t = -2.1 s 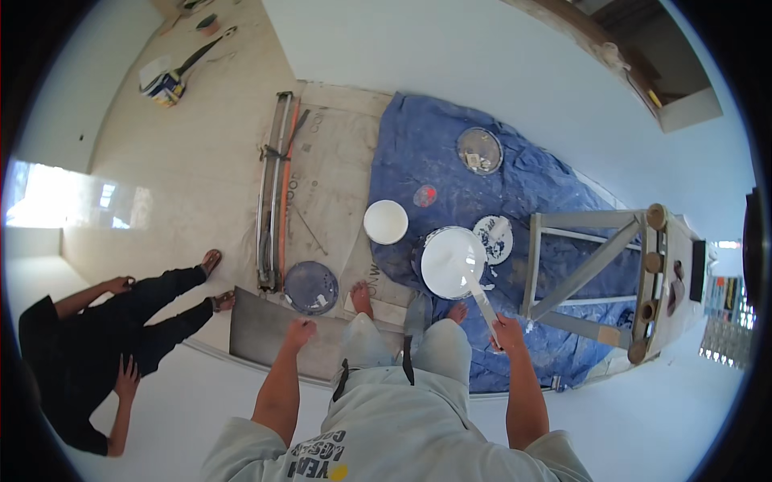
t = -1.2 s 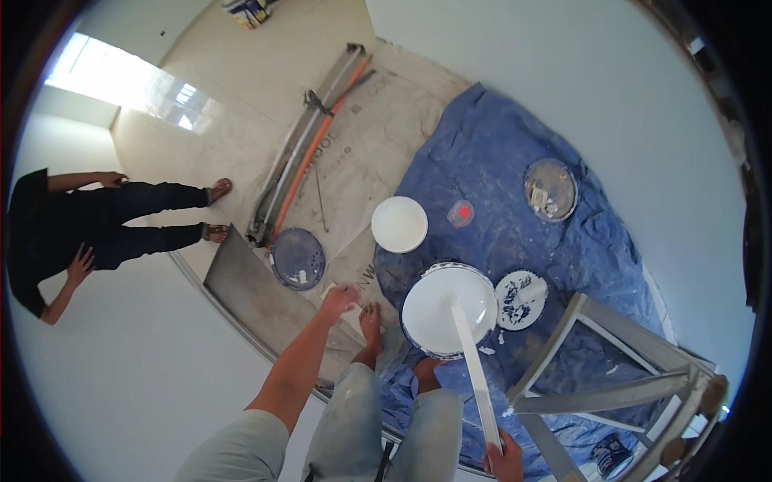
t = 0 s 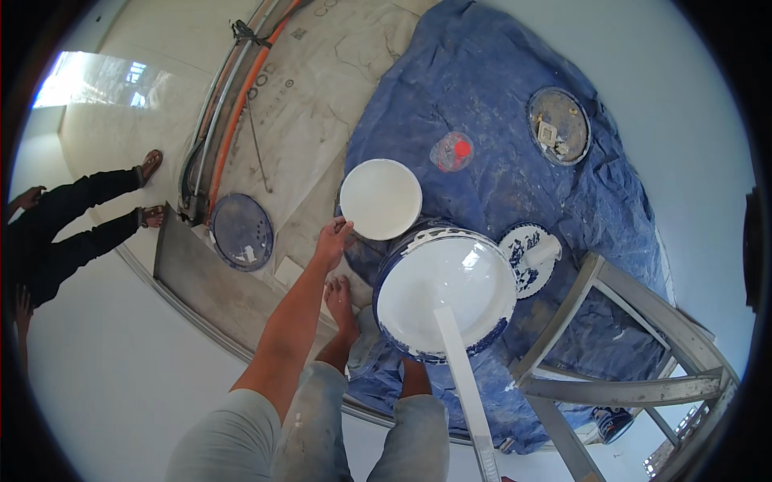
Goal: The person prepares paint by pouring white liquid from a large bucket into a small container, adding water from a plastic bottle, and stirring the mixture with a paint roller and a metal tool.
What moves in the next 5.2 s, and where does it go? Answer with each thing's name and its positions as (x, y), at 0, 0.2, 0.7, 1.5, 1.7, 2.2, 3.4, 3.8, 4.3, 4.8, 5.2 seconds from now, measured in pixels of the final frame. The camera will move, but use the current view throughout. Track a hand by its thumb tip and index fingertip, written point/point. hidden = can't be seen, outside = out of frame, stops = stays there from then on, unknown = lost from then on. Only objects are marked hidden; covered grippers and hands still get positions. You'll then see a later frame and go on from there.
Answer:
long metal stirring bar: (467, 388) (459, 380) (401, 327) (342, 278) stops
white paint-coated scoop cup: (544, 249) (544, 249) (544, 249) (544, 249) (544, 249) (554, 257) (440, 290) (452, 295) (462, 310) (397, 224) (405, 205)
left hand: (350, 219)/(348, 217) (337, 243)/(336, 241) (327, 340)/(333, 328) (295, 307)/(282, 277) (272, 329)/(264, 309) (283, 399)/(265, 390) (301, 395)/(295, 385) (308, 391)/(302, 380) (312, 389)/(306, 381) (311, 391)/(307, 384) (308, 397)/(304, 390)
right hand: outside (475, 481)/(474, 480) (416, 423)/(400, 410) (530, 316)/(529, 317) (560, 280)/(563, 277) (565, 268)/(565, 264) (456, 283)/(456, 280) (469, 315)/(469, 307) (495, 330)/(489, 321) (450, 238)/(429, 227) (429, 198)/(425, 198)

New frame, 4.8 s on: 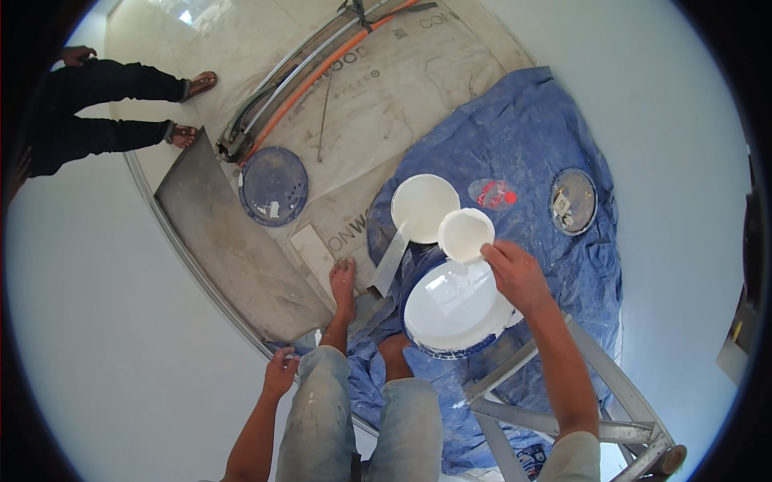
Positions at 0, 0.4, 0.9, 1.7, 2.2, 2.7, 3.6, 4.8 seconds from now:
white paint-coated scoop cup: (466, 235) (430, 210) (431, 209) (422, 207) (447, 218) (491, 330) (452, 310) (418, 211)
left hand: (298, 356)/(293, 349) (292, 361)/(288, 354) (288, 365)/(283, 359) (282, 360)/(281, 354) (294, 353)/(292, 347) (309, 360)/(306, 354) (299, 367)/(295, 361) (291, 356)/(288, 351)
right hand: (494, 258)/(486, 246) (466, 222)/(463, 221) (450, 209)/(450, 208) (441, 202)/(442, 204) (491, 249)/(481, 242) (494, 327)/(488, 319) (454, 308)/(453, 306) (465, 232)/(462, 228)

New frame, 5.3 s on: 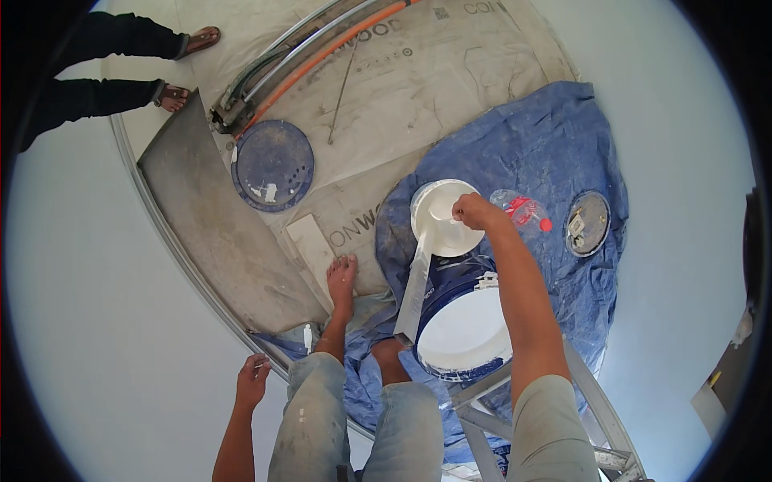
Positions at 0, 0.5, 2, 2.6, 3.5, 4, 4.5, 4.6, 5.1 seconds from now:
white paint-coated scoop cup: (451, 221) (444, 226) (460, 220) (504, 339) (461, 305) (472, 325) (507, 287) (496, 258) (451, 215)
left hand: (268, 361)/(264, 354) (258, 360)/(258, 355) (278, 355)/(276, 350) (290, 367)/(288, 361) (294, 382)/(292, 376) (287, 375)/(283, 368) (282, 365)/(280, 359) (280, 362)/(278, 357) (265, 361)/(263, 356)
right hand: (460, 212)/(458, 213) (458, 204)/(459, 209) (477, 239)/(473, 233) (511, 360)/(511, 353) (453, 305)/(451, 303) (479, 348)/(480, 342) (519, 316)/(519, 310) (508, 286)/(507, 279) (461, 212)/(460, 215)

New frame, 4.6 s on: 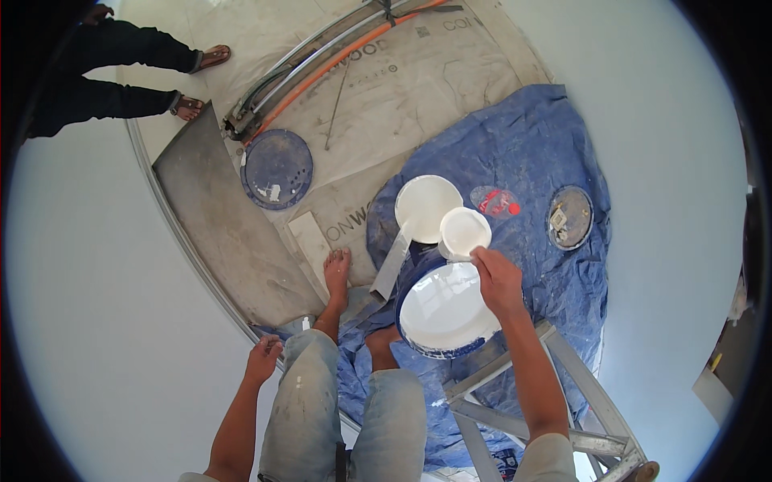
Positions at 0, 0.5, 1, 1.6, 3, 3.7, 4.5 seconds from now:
white paint-coated scoop cup: (464, 233) (435, 209) (433, 219) (446, 220) (464, 308) (448, 289) (477, 297)
left hand: (280, 341)/(278, 338) (266, 340)/(264, 337) (258, 343)/(258, 341) (264, 332)/(263, 330) (290, 355)/(288, 350) (284, 371)/(283, 367) (280, 362)/(278, 358)
right hand: (478, 257)/(476, 250) (444, 206)/(443, 209) (445, 197)/(446, 200) (463, 201)/(461, 204) (473, 326)/(470, 319) (441, 292)/(441, 293) (484, 323)/(484, 317)

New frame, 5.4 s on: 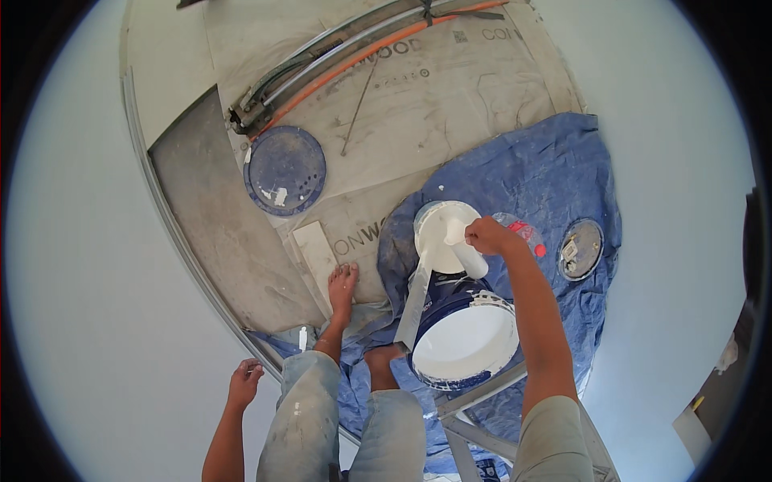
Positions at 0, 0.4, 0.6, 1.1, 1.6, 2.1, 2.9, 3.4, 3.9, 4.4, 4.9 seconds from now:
white paint-coated scoop cup: (467, 252) (472, 257) (475, 259) (470, 257) (494, 269) (490, 356) (455, 320) (467, 331) (507, 334) (465, 248) (456, 239)
left hand: (260, 364)/(258, 360) (258, 367)/(258, 363) (257, 365)/(257, 361) (259, 361)/(259, 357) (277, 362)/(275, 356) (289, 375)/(286, 370) (288, 397)/(286, 392) (289, 392)/(287, 387) (278, 373)/(276, 369) (259, 362)/(258, 358) (257, 368)/(256, 365)
right hand: (471, 235)/(469, 234) (470, 232)/(469, 233) (470, 230)/(474, 232) (480, 240)/(479, 240) (502, 295)/(501, 287) (494, 380)/(496, 372) (445, 321)/(447, 320) (466, 352)/(468, 349) (509, 361)/(511, 358) (475, 265)/(476, 263) (460, 234)/(460, 233)

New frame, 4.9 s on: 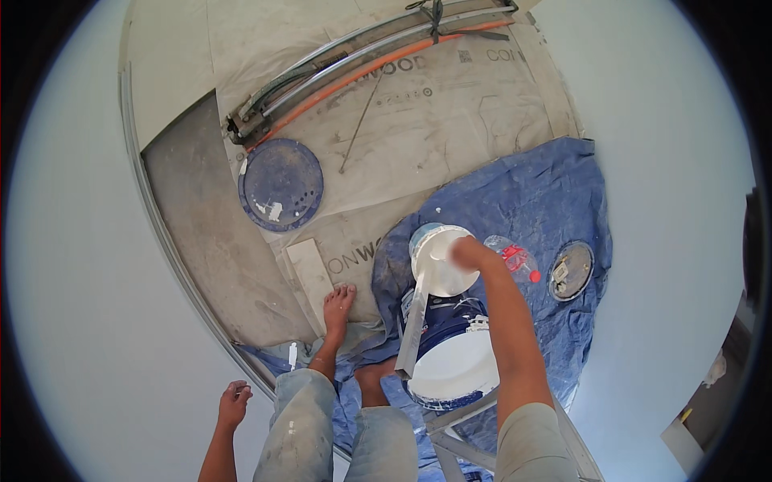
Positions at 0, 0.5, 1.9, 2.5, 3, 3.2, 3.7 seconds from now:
white paint-coated scoop cup: (449, 260) (464, 276) (493, 319) (449, 372) (434, 358) (438, 359) (462, 371)
left hand: (248, 386)/(246, 382) (250, 388)/(249, 383) (271, 386)/(268, 381) (317, 380)/(312, 369) (322, 381)/(317, 368) (347, 393)/(342, 381) (444, 387)/(447, 384)
right hand: (453, 256)/(453, 255) (457, 251)/(457, 249) (497, 343)/(500, 339) (447, 391)/(451, 386) (434, 370)/(436, 364) (435, 374)/(437, 372) (453, 390)/(454, 389)

